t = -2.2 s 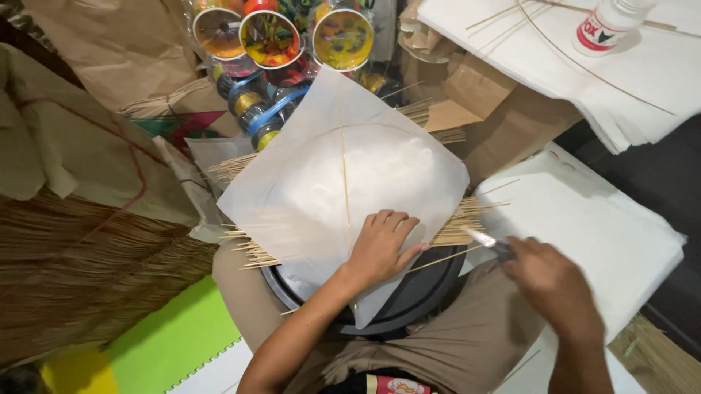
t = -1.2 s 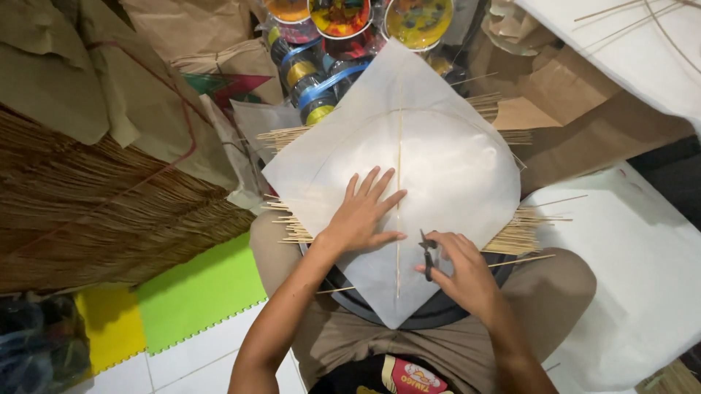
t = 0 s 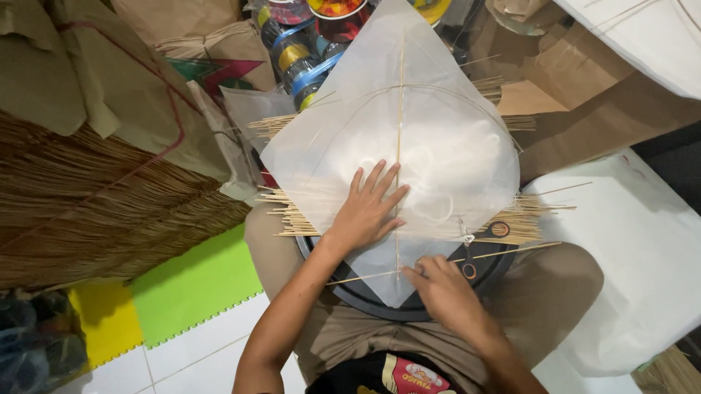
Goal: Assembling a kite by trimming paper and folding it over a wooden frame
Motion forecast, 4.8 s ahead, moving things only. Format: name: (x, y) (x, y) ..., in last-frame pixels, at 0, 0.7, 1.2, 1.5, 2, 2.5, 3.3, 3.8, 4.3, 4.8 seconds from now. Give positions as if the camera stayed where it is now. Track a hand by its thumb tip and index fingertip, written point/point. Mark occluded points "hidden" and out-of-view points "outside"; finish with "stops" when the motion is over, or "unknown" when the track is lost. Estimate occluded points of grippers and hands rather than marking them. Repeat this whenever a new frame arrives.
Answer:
left hand: (403, 222)/(406, 185) (402, 223)/(405, 187) (402, 224)/(406, 184) (402, 224)/(405, 186) (404, 227)/(408, 196) (380, 287)/(386, 283) (387, 299)/(389, 289) (394, 290)/(387, 287) (384, 290)/(381, 285) (391, 284)/(381, 283)
right hand: (419, 286)/(403, 268) (410, 295)/(398, 274) (413, 283)/(399, 270) (412, 281)/(398, 267) (403, 280)/(398, 274) (404, 277)/(401, 276) (405, 275)/(401, 274) (408, 279)/(403, 268) (421, 279)/(404, 269) (423, 281)/(404, 268)

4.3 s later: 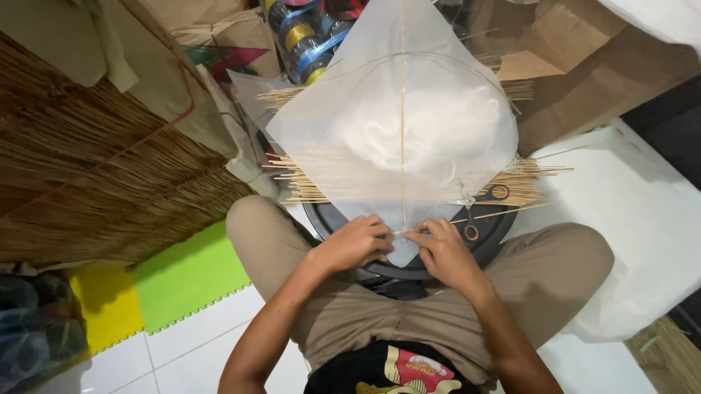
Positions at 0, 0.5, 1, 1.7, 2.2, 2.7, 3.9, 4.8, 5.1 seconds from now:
left hand: (385, 259)/(383, 253) (393, 252)/(383, 251) (397, 256)/(391, 253) (393, 239)/(394, 234) (395, 236)/(399, 236) (400, 237)/(400, 237) (399, 244)/(397, 244) stops
right hand: (423, 247)/(406, 238) (425, 249)/(405, 237) (416, 254)/(408, 237) (417, 246)/(408, 235) (417, 241)/(405, 239) (417, 243)/(404, 238) (416, 256)/(416, 241) (473, 226)/(480, 199) (477, 233)/(481, 202)

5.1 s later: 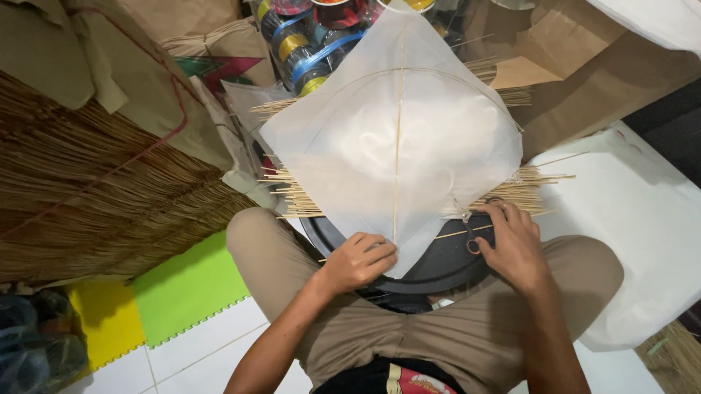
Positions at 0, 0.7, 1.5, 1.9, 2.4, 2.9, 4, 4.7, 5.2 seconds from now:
left hand: (396, 256)/(395, 256) (399, 258)/(397, 259) (388, 164)/(388, 144) (400, 39)/(380, 19) (396, 38)/(386, 26) (394, 36)/(388, 17) stops
right hand: (479, 241)/(481, 210) (478, 239)/(472, 212) (437, 45)/(436, 37) (407, 29)/(419, 21) (401, 38)/(408, 25) (397, 34)/(401, 33) (399, 28)/(404, 33) (400, 37)/(404, 34) (403, 37)/(408, 36)

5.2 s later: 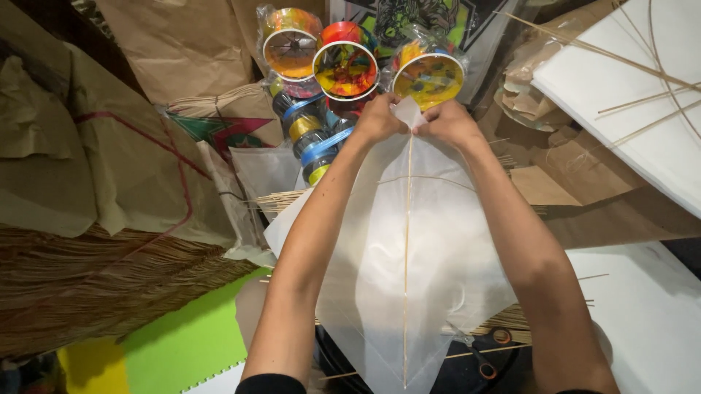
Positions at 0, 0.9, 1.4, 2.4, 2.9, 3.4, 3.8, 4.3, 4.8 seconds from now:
left hand: (409, 132)/(402, 106) (403, 137)/(399, 108) (406, 137)/(400, 109) (404, 139)/(399, 110) (397, 135)/(388, 128) (395, 137)/(387, 134) stops
right hand: (417, 132)/(422, 129) (412, 135)/(418, 131) (411, 136)/(415, 131) (409, 132)/(415, 116) (413, 130)/(422, 114) (413, 132)/(420, 115) (408, 142)/(413, 124) (411, 153)/(409, 130) (410, 159)/(412, 133)

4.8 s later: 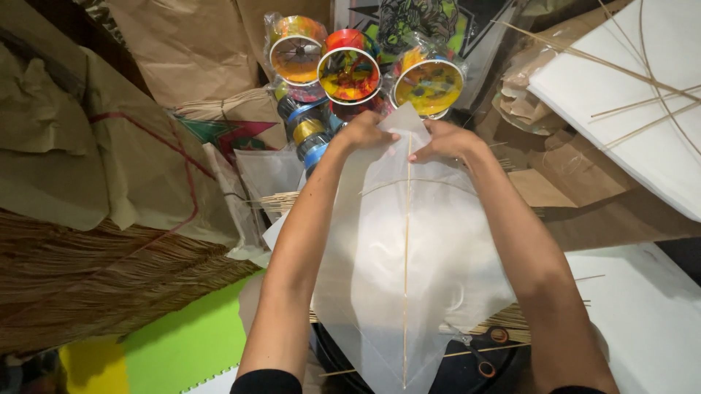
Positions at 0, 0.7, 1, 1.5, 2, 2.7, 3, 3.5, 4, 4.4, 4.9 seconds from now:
white paper kite with bamboo frame: (406, 246) (403, 259) (401, 262) (405, 266) (407, 276) (411, 273) (411, 267) stops
left hand: (395, 140)/(391, 138) (397, 224)/(406, 201) (392, 257)/(396, 238) (402, 337)/(408, 321) (400, 348)/(405, 323) (391, 320)/(410, 296) (388, 314)/(410, 292) stops
right hand: (411, 162)/(413, 137) (446, 191)/(448, 185) (489, 228)/(491, 229) (507, 303)/(510, 310) (518, 334)/(514, 342) (408, 348)/(411, 314) (404, 349)/(409, 317) (404, 346)/(410, 314) (400, 344)/(409, 316) (399, 349)/(410, 314) (410, 353)/(413, 335)

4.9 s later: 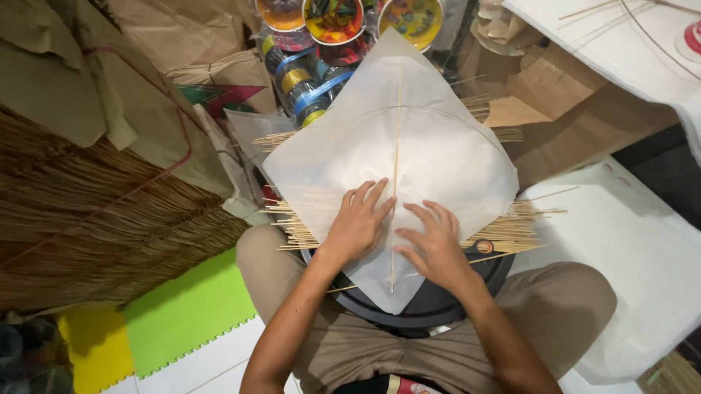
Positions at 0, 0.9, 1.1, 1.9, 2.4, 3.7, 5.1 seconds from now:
white paper kite with bamboo frame: (394, 172) (394, 176) (392, 174) (392, 177) (395, 180) (396, 187) (395, 186)
black and orange scissors: (481, 247) (464, 260) (463, 260) (464, 262) (475, 256) (485, 265) (505, 295)
left hand: (376, 221)/(394, 200) (381, 333)/(411, 275) (369, 305)/(398, 272) (401, 288)/(401, 283) (406, 290)/(407, 284) (428, 299)/(427, 292) (418, 306)/(436, 319)
right hand: (395, 249)/(397, 233) (468, 269)/(467, 255) (472, 272)/(469, 256) (468, 273)/(469, 248) (488, 269)/(484, 246) (480, 266)/(476, 251) (483, 296)/(481, 279)

